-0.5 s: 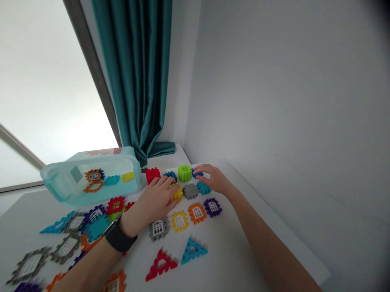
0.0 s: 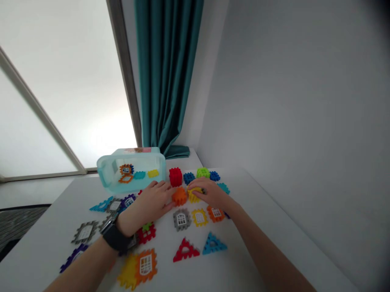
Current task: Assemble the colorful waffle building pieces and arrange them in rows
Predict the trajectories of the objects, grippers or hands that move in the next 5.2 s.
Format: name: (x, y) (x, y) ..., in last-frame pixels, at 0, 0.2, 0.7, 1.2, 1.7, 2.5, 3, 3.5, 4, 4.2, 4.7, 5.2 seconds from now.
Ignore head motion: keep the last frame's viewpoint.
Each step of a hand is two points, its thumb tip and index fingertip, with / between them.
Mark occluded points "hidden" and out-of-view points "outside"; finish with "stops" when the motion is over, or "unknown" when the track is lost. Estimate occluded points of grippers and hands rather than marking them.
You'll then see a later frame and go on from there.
grey window piece: (106, 225) (106, 225) (106, 225) (106, 225) (107, 223) (106, 219) (112, 224) (120, 228) (120, 227) (121, 225) (117, 224) (120, 228)
left hand: (173, 202)/(176, 195) (153, 205)/(155, 198) (111, 219)/(117, 210) (100, 222)/(108, 215) (108, 232)/(107, 219) (106, 226)/(109, 213) (104, 231)/(108, 215) (114, 235)/(115, 222) (118, 240)/(119, 219) (119, 238)/(117, 217) (116, 235)/(115, 215) (117, 238)/(118, 219)
right hand: (192, 192)/(187, 192) (178, 195)/(172, 195) (141, 217)/(135, 215) (130, 234)/(124, 228) (130, 237)/(122, 230) (129, 241)/(122, 232) (124, 237)/(117, 229) (128, 227)/(128, 225) (126, 230)/(128, 212) (125, 230)/(129, 211) (128, 233)/(122, 216) (128, 236)/(118, 221)

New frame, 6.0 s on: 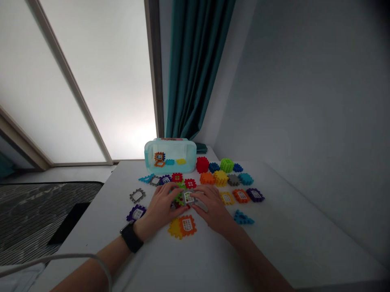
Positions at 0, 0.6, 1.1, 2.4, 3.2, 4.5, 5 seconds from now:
grey window piece: (189, 197) (212, 195) stops
left hand: (187, 207)/(185, 193) (211, 204)/(207, 192) (209, 203)/(208, 191) (208, 204)/(207, 194) (202, 198)/(202, 190) (155, 201)/(162, 193) (152, 201)/(156, 202)
right hand: (194, 204)/(189, 197) (219, 201)/(215, 196) (218, 201)/(215, 198) (220, 203)/(215, 200) (216, 201)/(211, 199) (172, 211)/(166, 204) (173, 212)/(168, 206)

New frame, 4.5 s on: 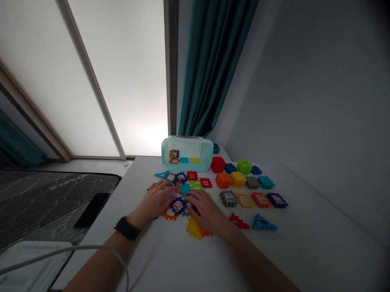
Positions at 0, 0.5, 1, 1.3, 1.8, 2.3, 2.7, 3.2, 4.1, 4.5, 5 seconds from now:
orange window piece: (177, 190) (177, 190) (177, 190) (174, 190) (186, 196) (187, 196) (184, 197) (185, 199) (185, 194) (185, 195) (189, 200)
left hand: (172, 197)/(178, 190) (169, 197)/(172, 198) (169, 194)/(169, 197) (168, 191)/(169, 194) (179, 198)/(180, 201) (182, 201)/(183, 196) (179, 193)/(179, 197) (182, 197)/(180, 192) (180, 203)/(179, 189) (179, 202)/(179, 189) (181, 199)/(182, 201)
right hand: (189, 208)/(183, 201) (190, 209)/(184, 203) (191, 209)/(184, 203) (192, 209)/(185, 203) (193, 202)/(187, 196) (194, 198)/(192, 199) (187, 202)/(188, 202) (191, 198)/(191, 196) (196, 200)/(190, 195) (195, 201)/(189, 196) (196, 198)/(192, 198)

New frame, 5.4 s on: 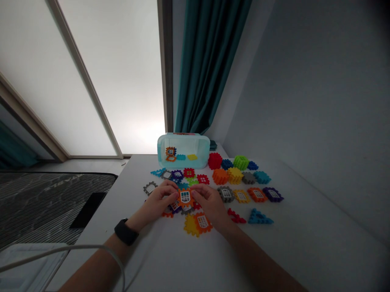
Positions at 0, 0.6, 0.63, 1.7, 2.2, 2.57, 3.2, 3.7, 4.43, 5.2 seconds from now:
orange window piece: (185, 196) (185, 196) (185, 195) (184, 192) (188, 194) (207, 194) (259, 192) stops
left hand: (180, 193)/(178, 202) (180, 194)/(178, 200) (180, 194)/(178, 199) (179, 201)/(178, 187) (185, 203)/(182, 189) (205, 205)/(202, 189) (243, 202)/(244, 191) (245, 197)/(247, 193) stops
right hand: (191, 191)/(189, 190) (192, 193)/(190, 194) (192, 194)/(190, 195) (191, 200)/(186, 193) (196, 203)/(191, 196) (215, 203)/(210, 197) (267, 199)/(264, 193) stops

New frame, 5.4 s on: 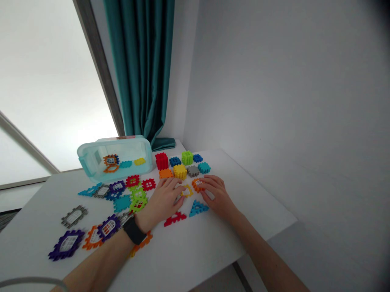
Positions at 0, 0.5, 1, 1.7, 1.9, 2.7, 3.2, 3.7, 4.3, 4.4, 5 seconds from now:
orange window piece: (110, 160) (110, 160) (110, 160) (110, 160) (109, 161) (110, 164) (106, 170) (104, 171) (80, 204) stops
dark blue perforated waffle piece: hidden hidden hidden hidden (74, 166) (79, 169) (68, 177) (65, 181) outside stops
light blue square waffle piece: (126, 164) (126, 164) (126, 164) hidden hidden hidden hidden hidden (121, 192) (124, 191) (124, 191)
orange window piece: hidden hidden hidden hidden hidden (81, 163) (81, 163) (81, 163) (81, 163) (81, 163) (105, 163)
left hand: (182, 197)/(186, 193) (152, 204)/(160, 195) (105, 215)/(114, 204) (80, 209)/(85, 196) (82, 209)/(87, 196) (83, 210)/(88, 197) (84, 211)/(89, 199) (83, 211)/(89, 198) (85, 209)/(90, 195) stops
right hand: (202, 192)/(196, 188) (172, 203)/(163, 201) (138, 212)/(128, 212) (111, 171)/(108, 164) (113, 164)/(110, 157) (114, 167)/(113, 156) (109, 176)/(109, 169) (108, 177)/(106, 171) (110, 183)/(103, 182) (115, 173)/(108, 170) (119, 163)/(117, 159)

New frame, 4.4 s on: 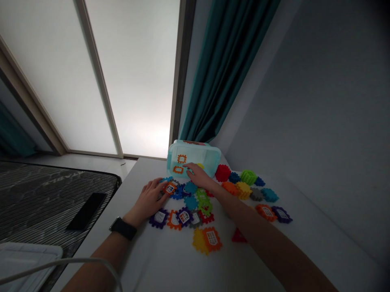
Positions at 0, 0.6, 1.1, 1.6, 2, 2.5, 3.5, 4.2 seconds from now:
light blue square waffle piece: (190, 187) (190, 187) (190, 187) (190, 187) (190, 187) (190, 191) (191, 199) (191, 201)
orange window piece: (182, 159) (181, 160) (180, 166) (180, 185) (180, 185) (177, 191) (183, 196) (179, 205)
orange window piece: (179, 170) (179, 170) (178, 171) (179, 181) stops
yellow square waffle piece: (200, 165) (200, 165) (200, 165) (200, 165) (196, 168) (188, 186) stops
left hand: (167, 193)/(170, 183) (168, 193)/(170, 183) (167, 194)/(169, 183) (168, 194)/(170, 185) (168, 193)/(170, 184) (170, 197)/(172, 189) (175, 203)/(179, 195) (183, 210)/(187, 195)
right hand: (187, 171)/(180, 166) (185, 162)/(183, 158) (178, 170)/(176, 167) (186, 179)/(183, 173) (191, 174)/(189, 169) (186, 198)/(179, 189) (198, 208)/(190, 200) (200, 198)/(196, 198)

